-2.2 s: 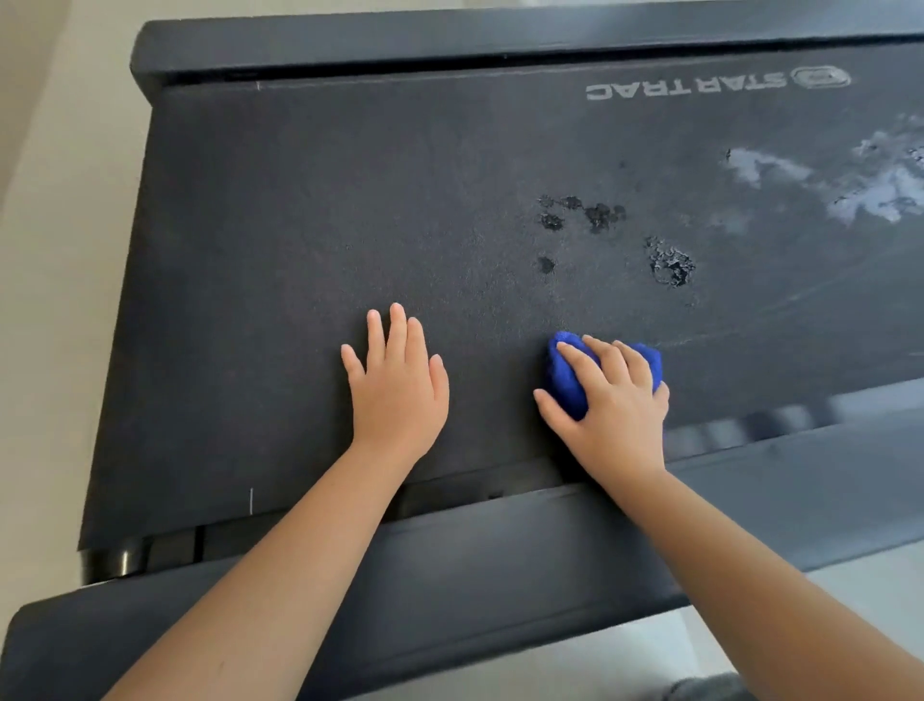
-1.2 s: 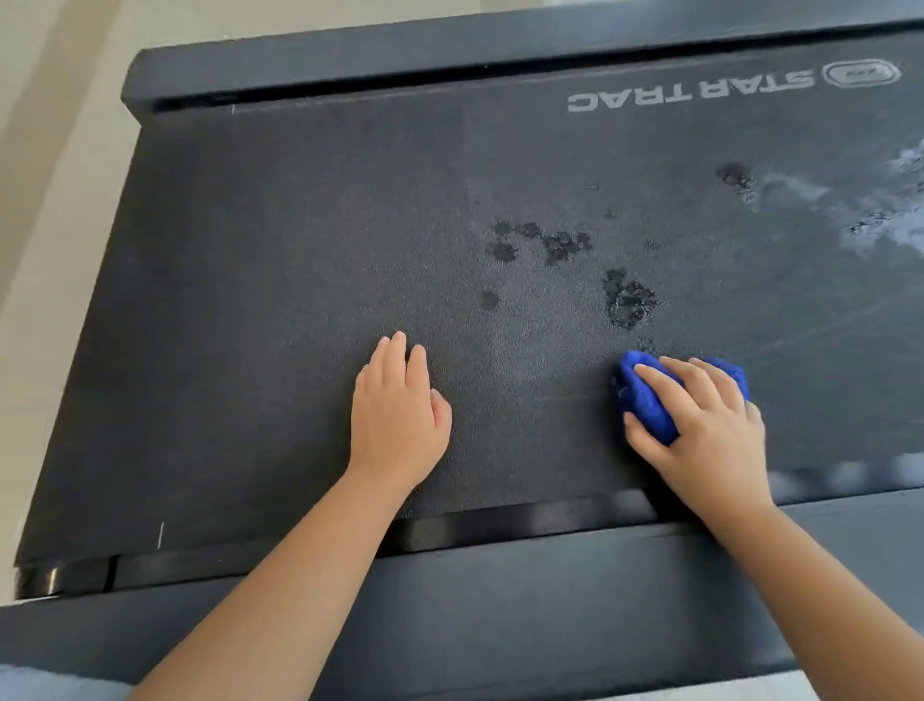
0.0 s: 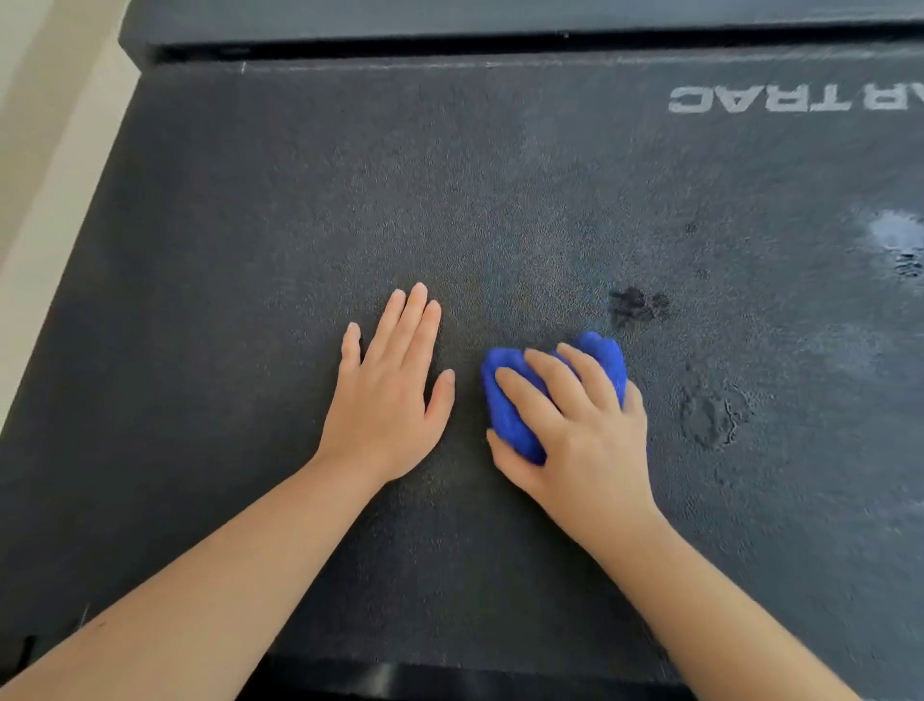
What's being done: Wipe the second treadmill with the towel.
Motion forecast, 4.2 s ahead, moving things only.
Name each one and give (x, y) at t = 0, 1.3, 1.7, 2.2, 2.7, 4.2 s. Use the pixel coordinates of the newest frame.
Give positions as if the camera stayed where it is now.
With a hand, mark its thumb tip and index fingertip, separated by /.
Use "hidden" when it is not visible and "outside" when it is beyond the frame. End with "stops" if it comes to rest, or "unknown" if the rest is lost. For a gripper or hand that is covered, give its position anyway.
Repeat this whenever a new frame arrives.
blue towel: (553, 396) (578, 189) (623, 79) (659, 112) (682, 240) (673, 577)
left hand: (446, 368)/(428, 309) (485, 213)/(454, 159) (484, 208)/(453, 153) (489, 213)/(458, 166) (478, 216)/(453, 163) (523, 449)/(497, 374)
right hand: (494, 421)/(505, 373) (530, 214)/(538, 183) (562, 96)/(586, 66) (600, 124)/(622, 93) (622, 249)/(643, 225) (600, 580)/(621, 530)

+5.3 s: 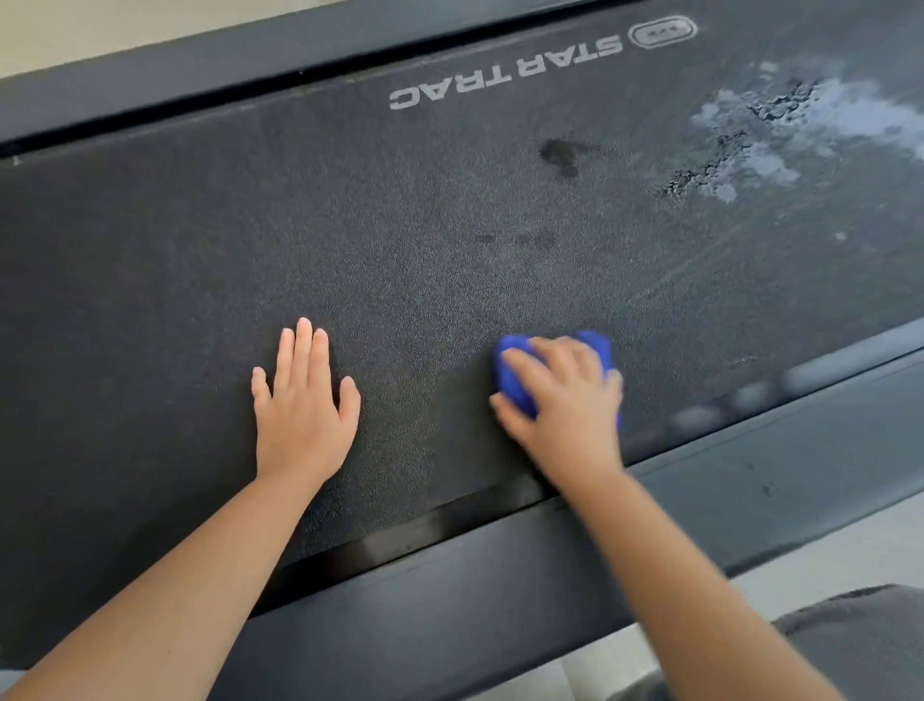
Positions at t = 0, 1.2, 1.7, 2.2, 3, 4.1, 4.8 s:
blue towel: (554, 376) (686, 338) (523, 332) (399, 108) (391, 97) (479, 218) (666, 311)
left hand: (341, 377)/(316, 335) (341, 380)/(314, 338) (382, 277)/(348, 232) (383, 280)/(350, 248) (384, 282)/(352, 245) (379, 276)/(348, 232) (475, 315)/(446, 263)
right hand: (497, 394)/(513, 360) (640, 353)/(645, 319) (488, 359)/(483, 324) (358, 122)/(356, 98) (347, 112)/(346, 75) (432, 233)/(440, 209) (622, 325)/(627, 295)

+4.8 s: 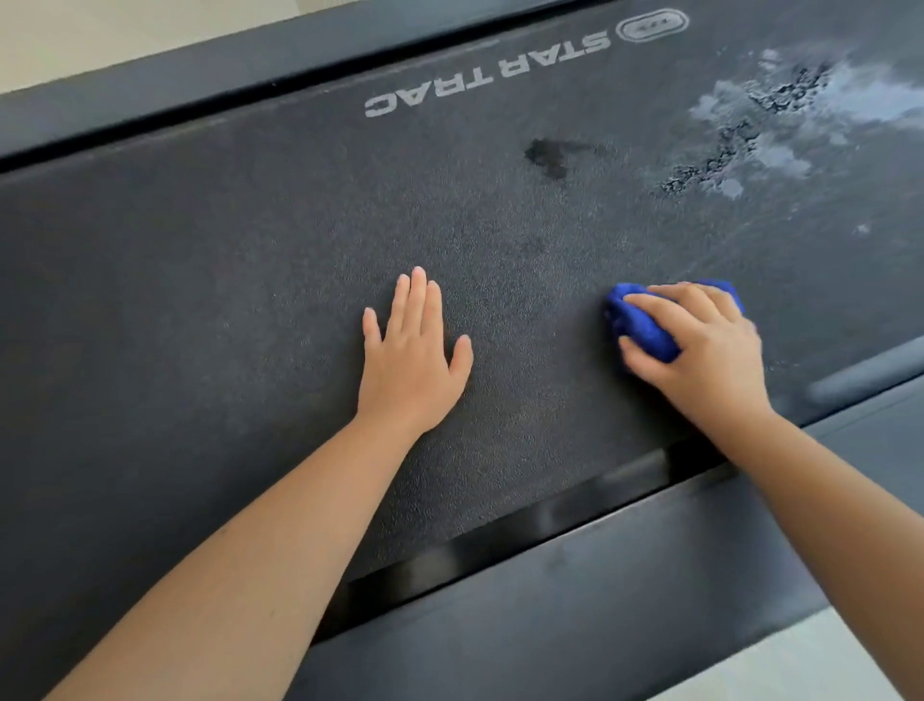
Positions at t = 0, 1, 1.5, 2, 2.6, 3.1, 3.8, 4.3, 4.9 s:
blue towel: (670, 319) (608, 367) (639, 370) (864, 272) (852, 288) (637, 325) (494, 165) (440, 86) (523, 146)
left hand: (457, 331)/(424, 276) (499, 319)/(464, 269) (542, 329)/(495, 287) (548, 331)/(496, 300) (544, 331)/(498, 294) (475, 275)/(439, 225) (469, 268)/(430, 244) stops
right hand: (621, 337)/(625, 303) (567, 388)/(568, 349) (604, 397)/(592, 354) (816, 288)/(809, 265) (799, 301)/(800, 275) (596, 354)/(580, 317) (459, 188)/(457, 168) (401, 94)/(404, 77) (494, 170)/(487, 158)

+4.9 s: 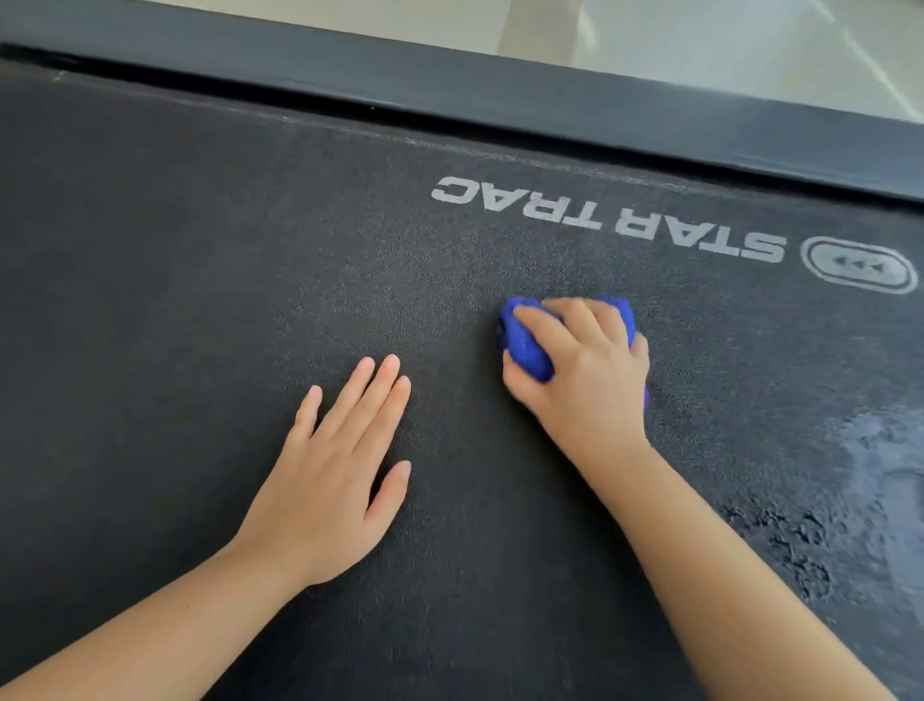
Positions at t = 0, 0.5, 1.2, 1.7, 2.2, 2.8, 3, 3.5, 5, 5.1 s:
blue towel: (569, 341) (619, 267) (693, 202) (675, 357) (643, 348) outside (671, 636) outside outside outside
left hand: (401, 460)/(398, 385) (403, 448)/(399, 381) (408, 447)/(399, 383) (408, 454)/(397, 383) (403, 454)/(397, 381) (511, 600)/(504, 502) (515, 604)/(496, 511) (524, 613)/(504, 509) (686, 676)/(651, 564) (687, 679)/(649, 563)
right hand: (511, 352)/(524, 325) (556, 269)/(576, 248) (628, 201)/(648, 174) (614, 363)/(620, 332) (583, 345)/(597, 320) outside (591, 629)/(612, 566) outside outside outside

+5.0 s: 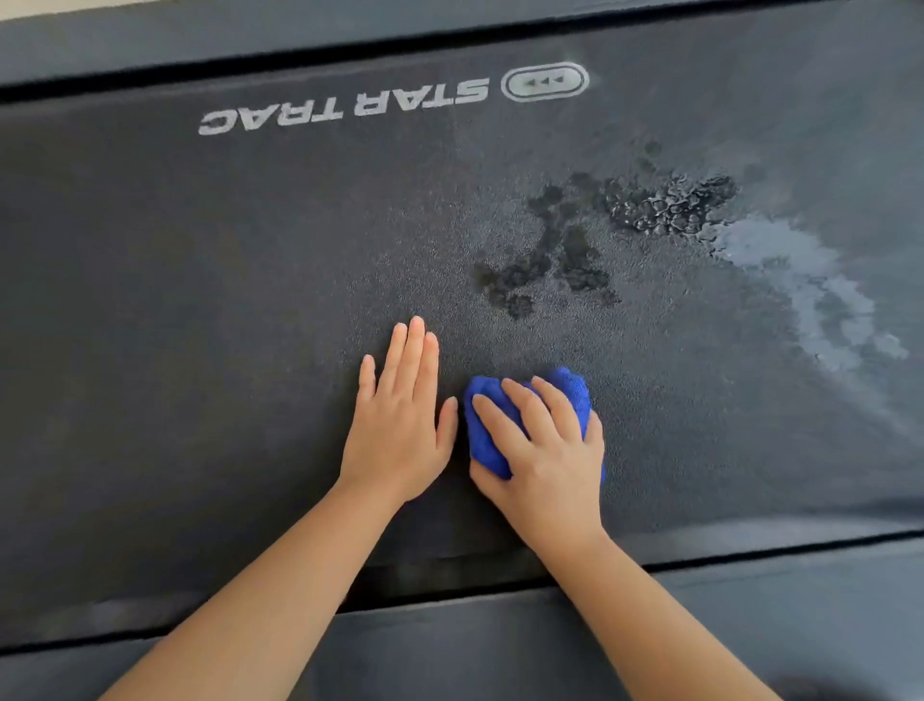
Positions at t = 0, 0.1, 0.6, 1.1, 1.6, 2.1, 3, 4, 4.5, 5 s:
blue towel: (528, 422) (529, 421) (526, 421) (531, 421) (579, 425) (746, 429) (494, 203) (487, 63) (503, 159) (532, 164)
left hand: (446, 393)/(425, 341) (445, 394)/(422, 341) (443, 401)/(426, 348) (457, 382)/(425, 336) (463, 375)/(430, 328) (461, 373)/(436, 324) (457, 381)/(430, 336) (439, 230)/(409, 195) stops
right hand: (482, 439)/(487, 395) (477, 440)/(484, 393) (480, 433)/(486, 387) (485, 444)/(492, 401) (525, 445)/(534, 396) (676, 438)/(689, 398) (452, 232)/(451, 202) (443, 75)/(448, 50) (458, 177)/(458, 155) (488, 184)/(496, 161)

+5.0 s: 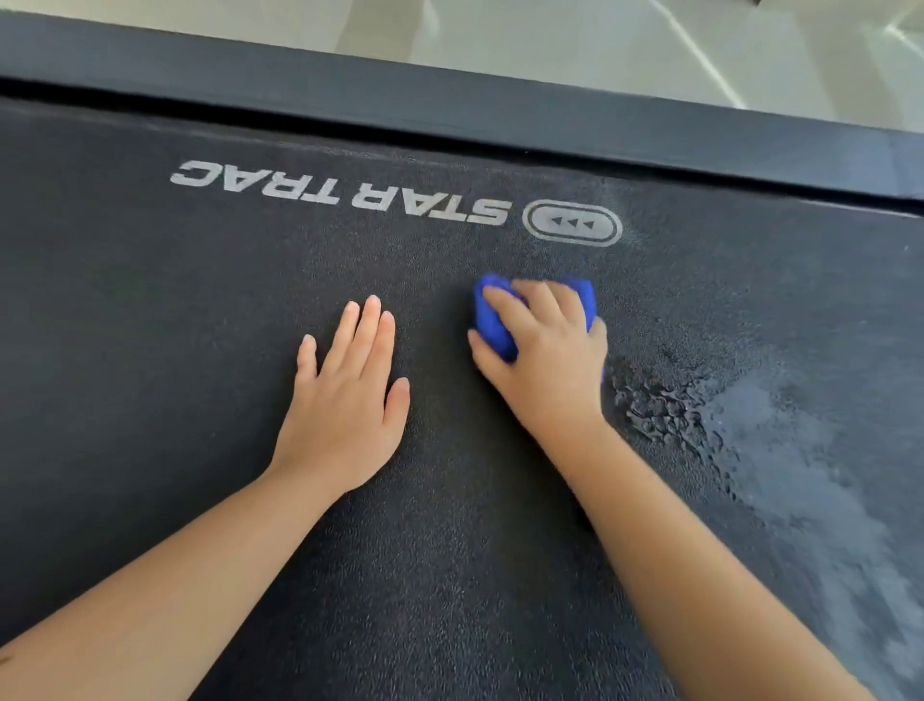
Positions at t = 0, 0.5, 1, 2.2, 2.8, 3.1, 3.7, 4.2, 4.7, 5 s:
blue towel: (534, 318) (561, 197) (597, 512) outside outside outside (693, 695) (674, 403) (630, 196) (682, 354)
left hand: (403, 375)/(383, 313) (399, 376)/(379, 324) (397, 366)/(382, 305) (489, 547)/(469, 461) (489, 549)/(465, 464) (495, 548)/(469, 466) (522, 561)/(500, 466) (560, 381)/(547, 316) (576, 386)/(547, 312) (564, 373)/(545, 308)
right hand: (476, 330)/(494, 301) (509, 188)/(521, 164) (533, 519)/(545, 471) outside/(741, 676) outside/(742, 677) (648, 700)/(660, 630) (617, 693)/(629, 618) (611, 410)/(617, 373) (578, 191)/(587, 166) (622, 372)/(628, 337)

